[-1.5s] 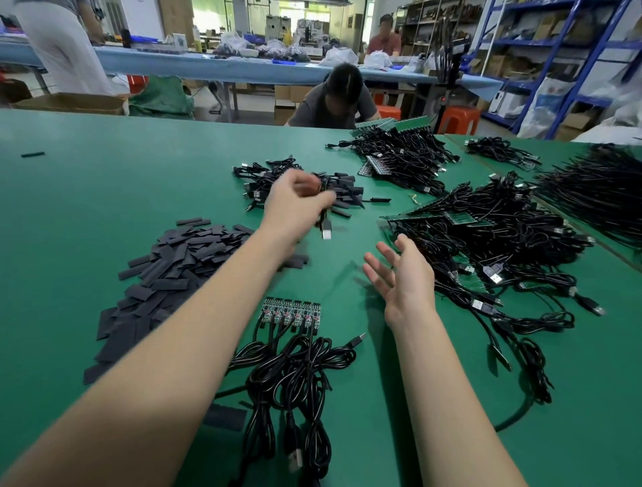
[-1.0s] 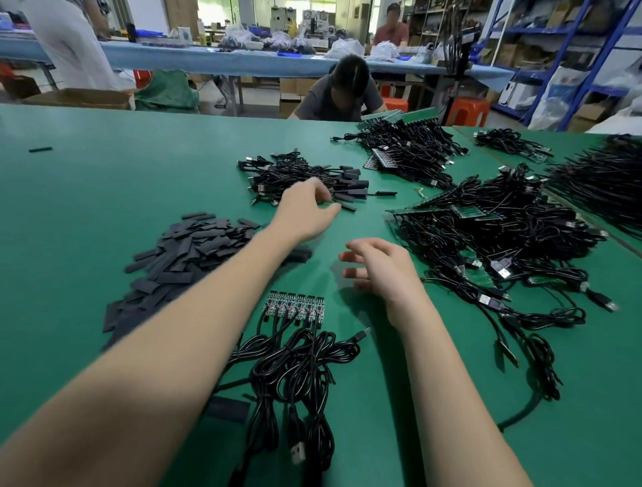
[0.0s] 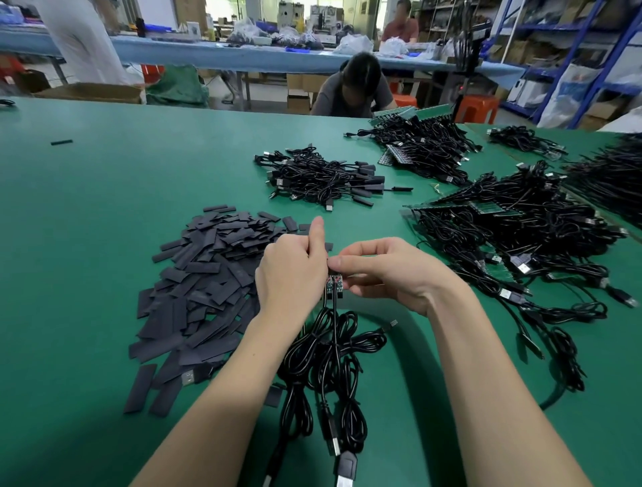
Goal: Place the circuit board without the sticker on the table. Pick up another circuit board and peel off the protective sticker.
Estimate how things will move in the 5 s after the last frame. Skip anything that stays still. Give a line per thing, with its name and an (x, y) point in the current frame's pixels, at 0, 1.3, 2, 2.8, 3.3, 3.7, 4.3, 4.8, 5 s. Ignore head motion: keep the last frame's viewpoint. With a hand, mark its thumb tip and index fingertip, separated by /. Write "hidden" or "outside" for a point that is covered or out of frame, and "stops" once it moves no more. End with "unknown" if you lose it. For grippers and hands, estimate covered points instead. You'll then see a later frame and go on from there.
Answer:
coiled black USB cable with circuit board: hidden (356, 304) (329, 280) (330, 283) (333, 285) (333, 284) (331, 286) (329, 300) (324, 304)
flat black sleeve: hidden hidden hidden (354, 267) (369, 233) (376, 224) (382, 218) (383, 233) (385, 242)
left hand: (316, 215)/(322, 262) (342, 225)/(344, 241) (326, 243)/(320, 238) (343, 250)/(337, 242) (350, 252)/(346, 246) (351, 253)/(347, 247) (349, 255)/(346, 249) (353, 272)/(351, 264) (356, 279)/(350, 259)
right hand: (329, 268)/(331, 266) (363, 242)/(364, 237) (336, 248)/(318, 235) (353, 252)/(355, 253) (366, 218)/(363, 215) (372, 224)/(367, 216) (376, 220)/(378, 213) (381, 232)/(375, 227) (383, 244)/(378, 237)

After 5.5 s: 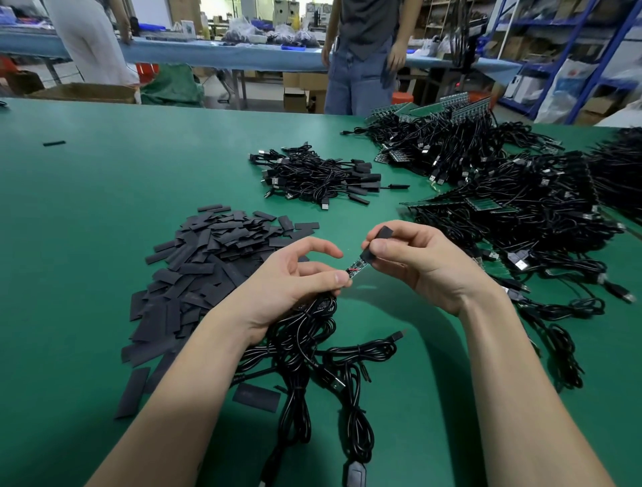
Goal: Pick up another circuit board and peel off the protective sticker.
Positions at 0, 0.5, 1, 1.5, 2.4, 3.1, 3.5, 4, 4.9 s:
coiled black USB cable with circuit board: (321, 304) (321, 302) (324, 298) (328, 284) (332, 289) (329, 282) (326, 285) (328, 284) (326, 289)
flat black sleeve: (376, 244) (369, 238) (359, 244) (367, 236) (363, 240) (351, 234) (349, 238) (343, 235) (345, 242)
left hand: (349, 279)/(344, 257) (343, 274)/(327, 259) (348, 269)/(324, 262) (343, 257)/(348, 250) (351, 263)/(338, 261) (342, 262)/(335, 250) (338, 261)/(326, 254) (339, 258)/(328, 256) (338, 260)/(338, 262)
right hand: (373, 247)/(371, 238) (366, 245)/(364, 234) (357, 247)/(353, 242) (367, 241)/(361, 230) (360, 247)/(354, 242) (342, 245)/(347, 235) (340, 251)/(341, 241) (340, 235)/(342, 210) (343, 241)/(341, 225)

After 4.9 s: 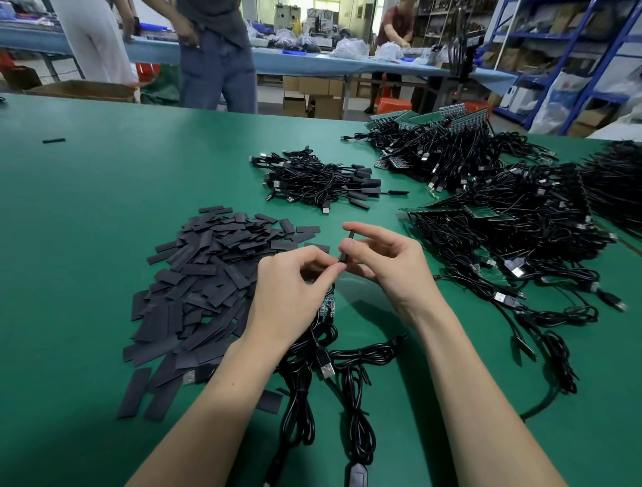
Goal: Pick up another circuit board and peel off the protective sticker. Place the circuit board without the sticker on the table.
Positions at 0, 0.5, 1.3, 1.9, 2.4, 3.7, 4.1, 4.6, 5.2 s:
circuit board strip with black cables: (308, 356) (308, 356) (308, 356) (308, 356) (312, 344) (307, 341) (304, 349) (307, 355) (307, 355)
coiled black USB cable with circuit board: (327, 292) (326, 292) (335, 249) (325, 173) hidden hidden hidden hidden hidden
flat black sleeve: (347, 246) (348, 243) (388, 222) hidden hidden hidden hidden hidden hidden
coiled black USB cable with circuit board: hidden hidden hidden hidden hidden hidden (337, 316) (341, 298) (317, 284)
left hand: (339, 263)/(339, 266) (339, 264)/(337, 266) (331, 261)/(335, 245) (323, 174)/(315, 165) (325, 248)/(326, 274) (325, 223)/(301, 277) (317, 224)/(319, 255) (356, 263)/(348, 257) (307, 241)/(296, 233)
right hand: (345, 245)/(343, 229) (345, 242)/(345, 225) (407, 209)/(391, 217) (366, 232)/(352, 244) (322, 288)/(326, 288) (320, 278)/(318, 277) (345, 259)/(350, 255) (350, 232)/(349, 230) (325, 261)/(308, 245)

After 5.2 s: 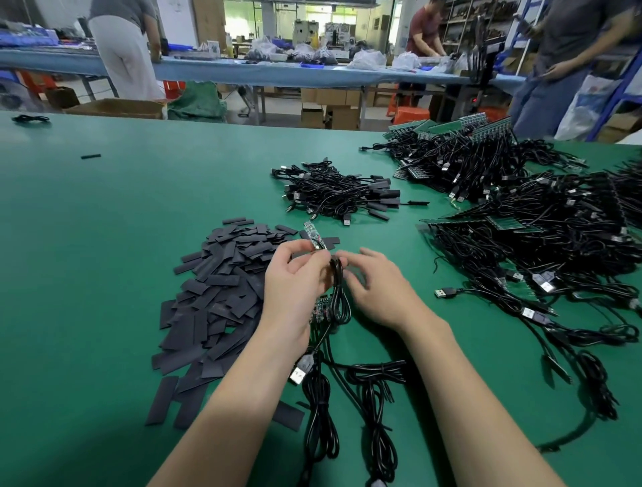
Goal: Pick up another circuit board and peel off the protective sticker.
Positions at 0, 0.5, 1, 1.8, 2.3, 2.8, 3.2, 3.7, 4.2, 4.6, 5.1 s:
coiled black USB cable with circuit board: (338, 296) (338, 306) (346, 312) (351, 314) (349, 324) (336, 322) (334, 325) (331, 327) (348, 303) (352, 303) (358, 302)
flat black sleeve: hidden hidden (387, 254) (404, 237) (412, 249) (403, 256) (399, 258) (388, 274) (392, 250) (385, 260) (384, 254)
left hand: (328, 253)/(318, 245) (353, 265)/(349, 258) (366, 274)/(362, 262) (371, 280)/(375, 266) (378, 291)/(387, 279) (364, 286)/(356, 267) (367, 292)/(349, 279) (372, 296)/(350, 283) (375, 274)/(370, 274) (374, 283)/(371, 283) (376, 277)/(364, 274)
right hand: (345, 273)/(328, 257) (356, 279)/(356, 280) (379, 261)/(391, 260) (399, 241)/(395, 230) (410, 253)/(400, 244) (396, 271)/(396, 253) (394, 276)/(392, 257) (386, 292)/(378, 275) (388, 255)/(383, 246) (380, 270)/(373, 260) (387, 247)/(377, 240)

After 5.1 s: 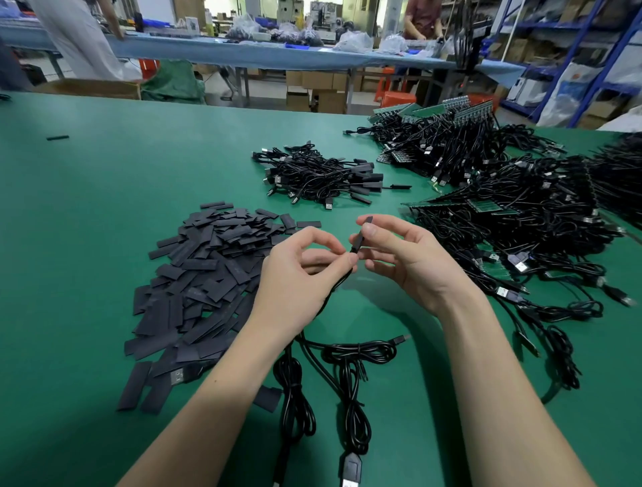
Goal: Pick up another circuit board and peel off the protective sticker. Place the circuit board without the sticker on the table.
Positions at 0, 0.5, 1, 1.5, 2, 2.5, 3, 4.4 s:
circuit board strip with black cables: (305, 348) (305, 348) (305, 348) (305, 348) (305, 348) (305, 348) (305, 348) (309, 308)
coiled black USB cable with circuit board: (336, 283) (335, 281) (330, 281) (349, 257) (354, 194) (338, 172) hidden hidden
flat black sleeve: (361, 235) (355, 236) (348, 232) (377, 218) (387, 157) hidden hidden hidden
coiled black USB cable with circuit board: hidden hidden hidden hidden (267, 345) (267, 345) (267, 345) (265, 322)
left hand: (354, 258)/(341, 255) (351, 257)/(340, 256) (346, 254)/(335, 254) (354, 272)/(347, 260) (350, 207)/(351, 196) (343, 179)/(336, 167) (301, 204)/(314, 239) (318, 241)/(318, 226)
right hand: (364, 228)/(355, 221) (355, 233)/(350, 215) (344, 229)/(344, 209) (382, 205)/(385, 192) (398, 222)/(380, 226) (375, 228)/(364, 233) (308, 271)/(311, 270) (323, 247)/(322, 237)

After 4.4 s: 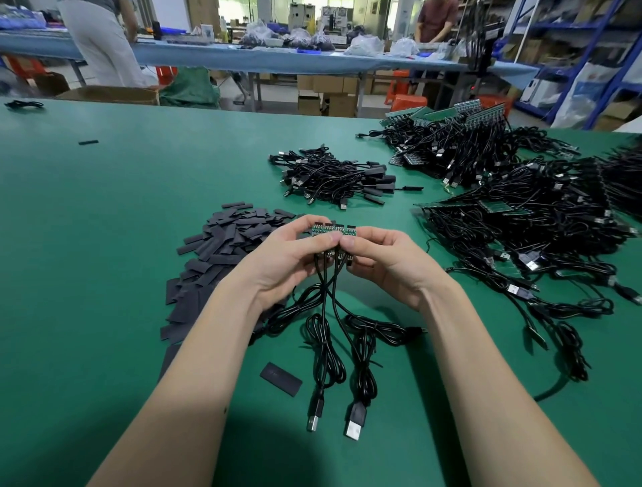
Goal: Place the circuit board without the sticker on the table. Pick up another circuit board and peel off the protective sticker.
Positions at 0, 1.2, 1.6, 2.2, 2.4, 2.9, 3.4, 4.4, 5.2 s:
circuit board strip with black cables: (331, 299) (334, 298) (333, 300) (342, 313) stops
coiled black USB cable with circuit board: (293, 309) (297, 316) (294, 316) (291, 297) (294, 296) (294, 299) (300, 310) (295, 314) (289, 318)
flat black sleeve: hidden hidden hidden (321, 252) (321, 252) (335, 239) (364, 230) (366, 217) (362, 233)
left hand: (338, 238)/(337, 225) (330, 234)/(342, 240) (332, 262)/(331, 244) (312, 249)/(309, 236) (316, 246)/(315, 240) (324, 243)/(323, 235) (341, 254)/(339, 247) (344, 262)/(348, 255) (346, 272)/(352, 270)
right hand: (343, 244)/(341, 235) (333, 233)/(331, 234) (350, 234)/(351, 243) (351, 251)/(355, 255) (328, 245)/(329, 245) (336, 244)/(336, 237) (353, 233)/(352, 225) (370, 224)/(361, 209) (366, 239)/(357, 228)

